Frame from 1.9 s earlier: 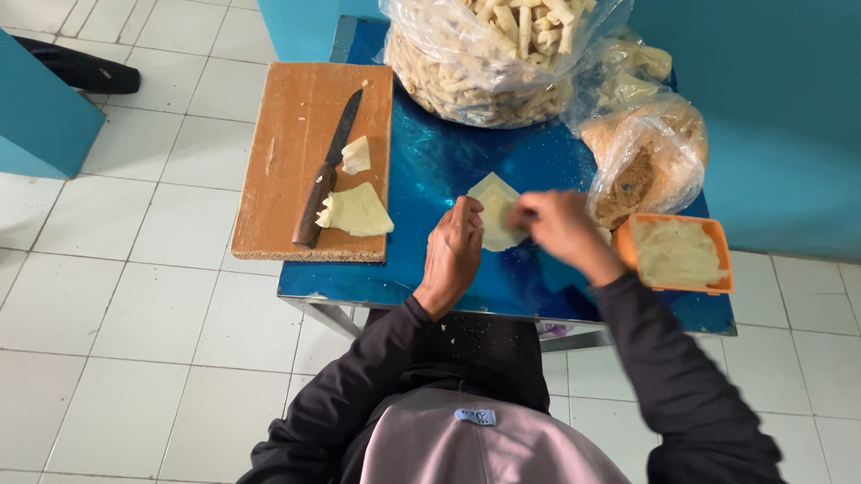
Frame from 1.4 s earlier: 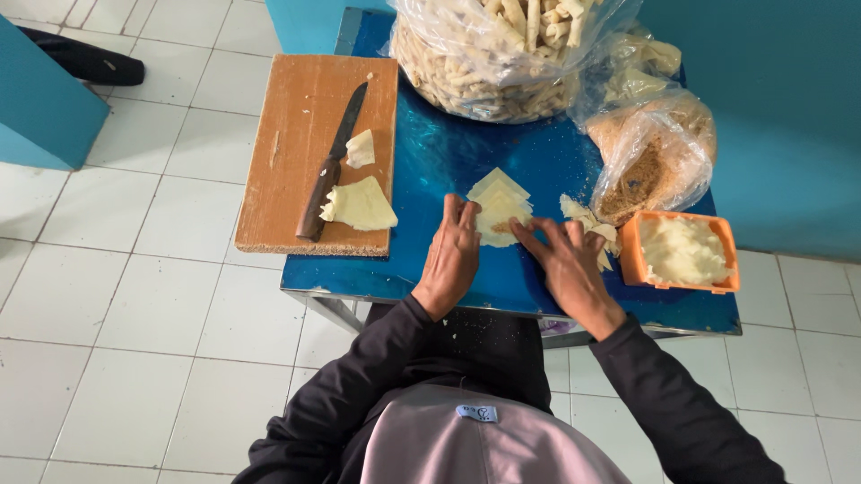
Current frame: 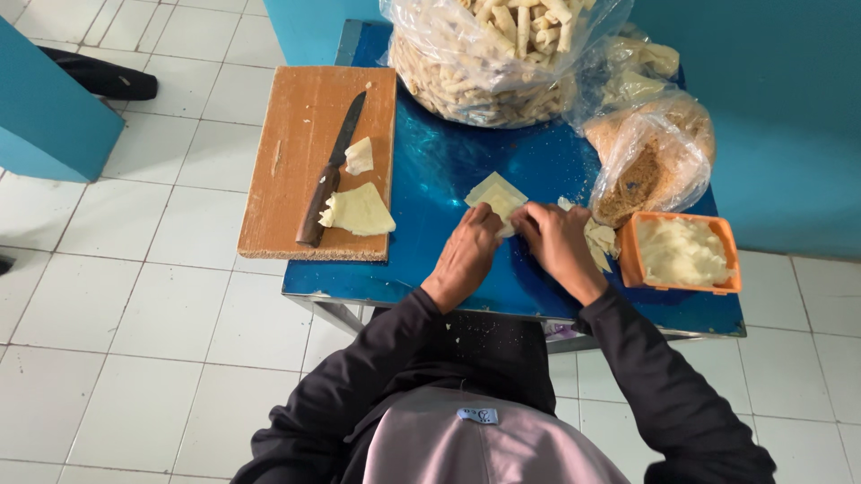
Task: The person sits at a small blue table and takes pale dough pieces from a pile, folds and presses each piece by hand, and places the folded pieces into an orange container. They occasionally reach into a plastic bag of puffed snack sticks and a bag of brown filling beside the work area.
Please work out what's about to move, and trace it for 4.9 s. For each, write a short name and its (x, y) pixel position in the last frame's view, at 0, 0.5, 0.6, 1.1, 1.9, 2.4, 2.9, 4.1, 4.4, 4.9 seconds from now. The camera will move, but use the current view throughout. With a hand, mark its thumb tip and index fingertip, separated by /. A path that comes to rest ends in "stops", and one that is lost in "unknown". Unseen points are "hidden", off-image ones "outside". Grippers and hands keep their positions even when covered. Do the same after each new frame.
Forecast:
pale dough wrapper: (500, 207) (500, 201) (501, 200) (505, 196) (501, 193) (625, 20) hidden hidden hidden hidden
left hand: (493, 242)/(497, 229) (491, 229)/(492, 225) (491, 229)/(491, 226) (490, 215)/(492, 215) (480, 223)/(476, 203) (482, 217)/(478, 204) (484, 223)/(479, 212) (482, 227)/(475, 192) (486, 225)/(485, 194) (492, 220)/(493, 191)
right hand: (517, 221)/(518, 221) (509, 230)/(506, 223) (508, 228)/(507, 222) (509, 219)/(511, 214) (514, 195)/(501, 157) (607, 38)/outside (651, 150)/(639, 158) (516, 220)/(502, 215) (523, 215)/(525, 209) (531, 217)/(540, 217)

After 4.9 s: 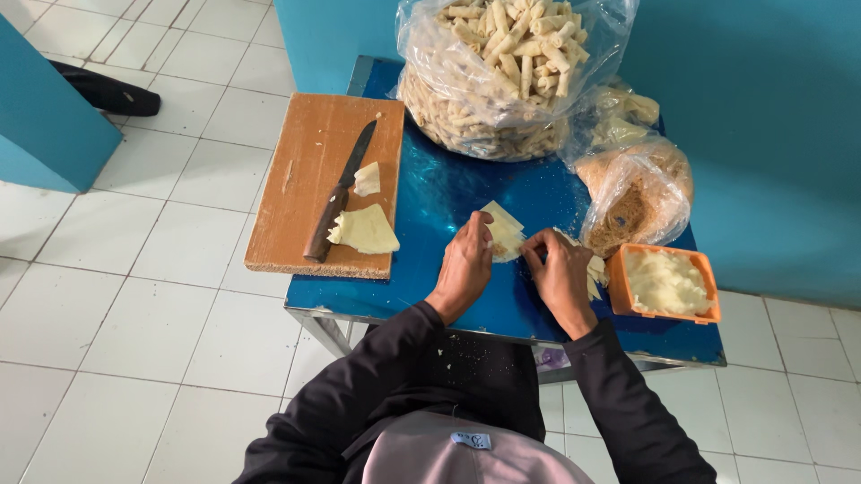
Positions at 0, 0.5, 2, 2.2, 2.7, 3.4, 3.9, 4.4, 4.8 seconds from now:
pale dough wrapper: (503, 231) (499, 230) (500, 226) (499, 223) (499, 223) (498, 225) (494, 215) (571, 13) hidden
left hand: (487, 247)/(489, 220) (496, 262)/(494, 233) (483, 235)/(487, 229) (483, 238)/(487, 234) (483, 233)/(485, 232) (483, 228)/(485, 224) (486, 236)/(482, 205) (488, 232)/(483, 208) (478, 236)/(470, 223)
right hand: (522, 247)/(531, 247) (516, 254)/(511, 248) (499, 244)/(502, 239) (500, 240)/(501, 235) (499, 240)/(501, 235) (508, 244)/(500, 232) (514, 216)/(496, 176) (589, 36)/outside (643, 188)/(629, 190)

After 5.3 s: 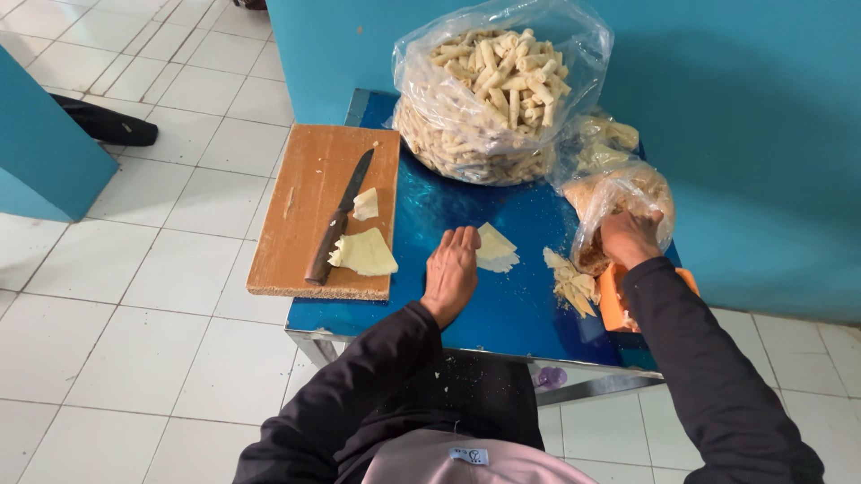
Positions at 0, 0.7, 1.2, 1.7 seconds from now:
left hand: (463, 254)/(471, 246) (472, 258)/(472, 233) (472, 250)/(472, 227) (485, 251)/(483, 225)
right hand: (617, 235)/(612, 239) (502, 251)/(488, 253) (518, 254)/(522, 247) (507, 255)/(508, 249)

